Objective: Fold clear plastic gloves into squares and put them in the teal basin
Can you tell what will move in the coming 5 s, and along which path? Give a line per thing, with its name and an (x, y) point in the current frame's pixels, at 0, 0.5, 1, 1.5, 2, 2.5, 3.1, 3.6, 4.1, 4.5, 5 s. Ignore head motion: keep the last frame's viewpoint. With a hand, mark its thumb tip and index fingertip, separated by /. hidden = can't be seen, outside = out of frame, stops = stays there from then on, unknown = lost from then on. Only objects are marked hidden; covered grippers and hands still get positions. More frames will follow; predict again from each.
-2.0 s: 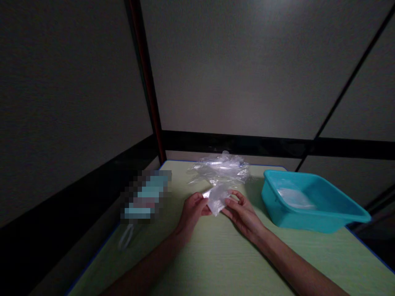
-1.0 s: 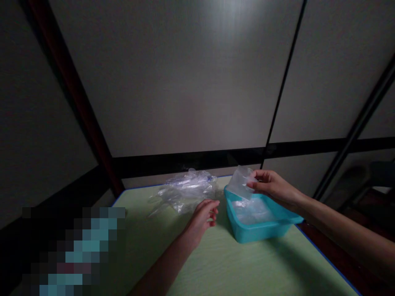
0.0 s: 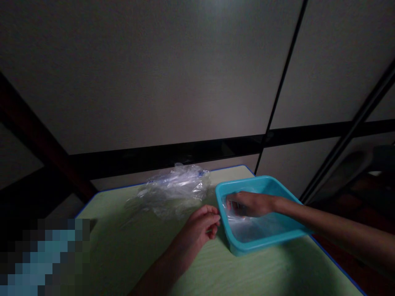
folded clear plastic glove: (237, 211) (236, 214) (235, 209) (236, 211) (236, 211) (244, 219) stops
clear plastic glove: hidden hidden hidden hidden hidden hidden hidden (172, 207) (162, 252) (154, 287) (169, 270)
left hand: (220, 218)/(218, 216) (216, 218)/(215, 214) (213, 215)/(212, 212) (212, 215)/(211, 212) (211, 213)/(210, 211) (210, 215)/(209, 212) (161, 241)/(161, 235) (151, 240)/(146, 231) (156, 244)/(147, 224) (157, 271)/(160, 228) (158, 256)/(162, 220)
right hand: (240, 215)/(230, 214) (240, 223)/(231, 218) (242, 215)/(233, 203) (239, 214)/(231, 206) (244, 218)/(231, 206) (256, 210)/(241, 195) (179, 222)/(173, 220) (182, 218)/(179, 216) (176, 279)/(170, 282) outside/(158, 294) outside/(148, 273)

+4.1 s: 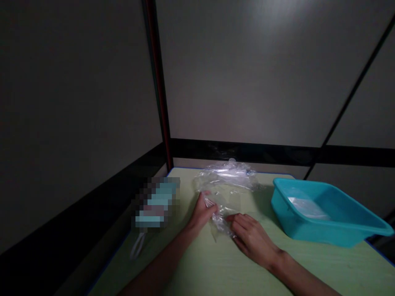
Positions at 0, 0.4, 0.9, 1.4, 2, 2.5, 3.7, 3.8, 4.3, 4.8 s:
clear plastic glove: (223, 214) (228, 227) (233, 224) (230, 223) (234, 229) (234, 234) (231, 240) (230, 240) (230, 247) (231, 250)
left hand: (219, 207)/(211, 193) (228, 218)/(224, 196) (228, 211)/(221, 193) (210, 210)/(198, 186) (226, 222)/(233, 216) (233, 249)/(233, 217) (247, 271)/(256, 242) (245, 272)/(254, 240) (236, 234)/(241, 221) (239, 253)/(238, 219)
right hand: (235, 234)/(230, 234) (241, 233)/(234, 229) (232, 258)/(220, 220) (233, 256)/(229, 210) (238, 252)/(230, 212) (243, 219)/(236, 205) (246, 210)/(242, 195) (248, 208)/(243, 194) (253, 218)/(236, 200) (249, 226)/(237, 206)

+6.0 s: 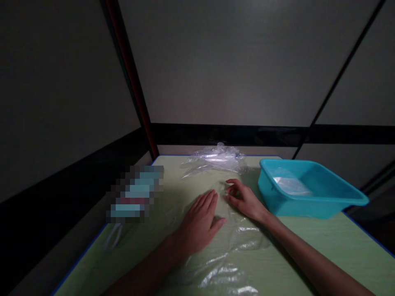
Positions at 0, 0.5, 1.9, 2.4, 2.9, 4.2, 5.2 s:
clear plastic glove: (219, 236) (219, 236) (219, 239) (216, 230) (217, 231) (216, 225) (214, 222)
left hand: (224, 220)/(219, 196) (224, 222)/(218, 195) (221, 226)/(218, 198) (216, 215)/(214, 191) (214, 217)/(212, 194) (207, 214)/(206, 192) (204, 222)/(207, 200)
right hand: (229, 196)/(225, 184) (224, 194)/(227, 174) (221, 202)/(219, 185) (223, 195)/(221, 178) unknown

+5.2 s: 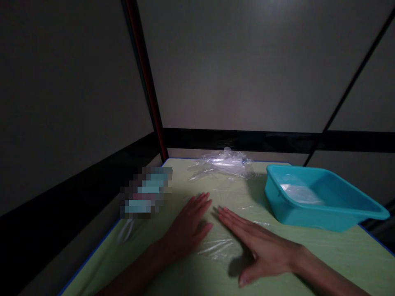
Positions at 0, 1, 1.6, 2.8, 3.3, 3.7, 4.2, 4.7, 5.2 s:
clear plastic glove: (219, 225) (217, 217) (218, 215) (219, 222) (217, 219) (216, 219) (222, 216) (221, 219) (222, 220)
left hand: (209, 224)/(213, 203) (214, 222)/(219, 221) (209, 220)/(214, 215) (217, 262)/(217, 229) (207, 268)/(210, 232) unknown
right hand: (243, 287)/(220, 219) (241, 216)/(238, 203) (239, 211)/(235, 198) (225, 247)/(217, 216) (229, 244)/(224, 210) (230, 225)/(224, 201) (232, 182)/(234, 177) stops

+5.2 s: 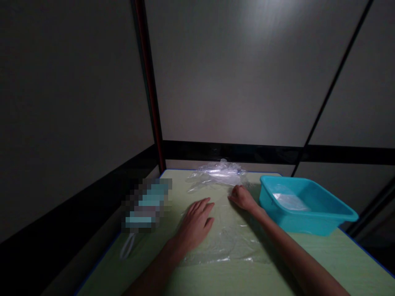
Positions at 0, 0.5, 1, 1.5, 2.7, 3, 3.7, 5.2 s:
clear plastic glove: (221, 232) (221, 233) (221, 232) (223, 233) (223, 241) (224, 248) stops
left hand: (212, 220)/(216, 206) (209, 219)/(214, 202) (214, 222)/(218, 203) (210, 216)/(218, 204) (242, 270)/(248, 245) (221, 235)/(226, 217) (214, 234)/(212, 204) (204, 200)/(213, 197)
right hand: (230, 194)/(230, 190) (232, 200)/(229, 201) (226, 233)/(220, 206) (234, 215)/(231, 192) (211, 211)/(202, 192) (225, 207)/(218, 191) (229, 245)/(229, 209) (244, 210)/(231, 206)

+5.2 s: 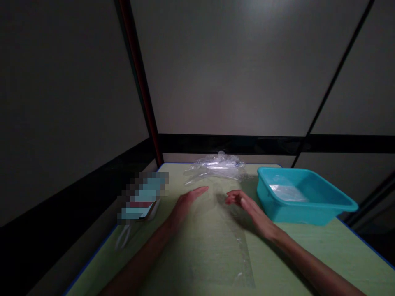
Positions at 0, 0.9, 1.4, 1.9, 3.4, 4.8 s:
clear plastic glove: (217, 238) (216, 236) (216, 235) (215, 235) (214, 204) (214, 204)
left hand: (199, 193)/(209, 189) (202, 183)/(220, 198) (199, 180)/(218, 194) (211, 189)/(228, 208) (201, 182)/(222, 199) (203, 194)/(198, 181)
right hand: (239, 202)/(226, 198) (228, 191)/(222, 201) (242, 246)/(245, 249) (259, 287)/(255, 291) (231, 190)/(235, 189) (236, 206)/(233, 197)

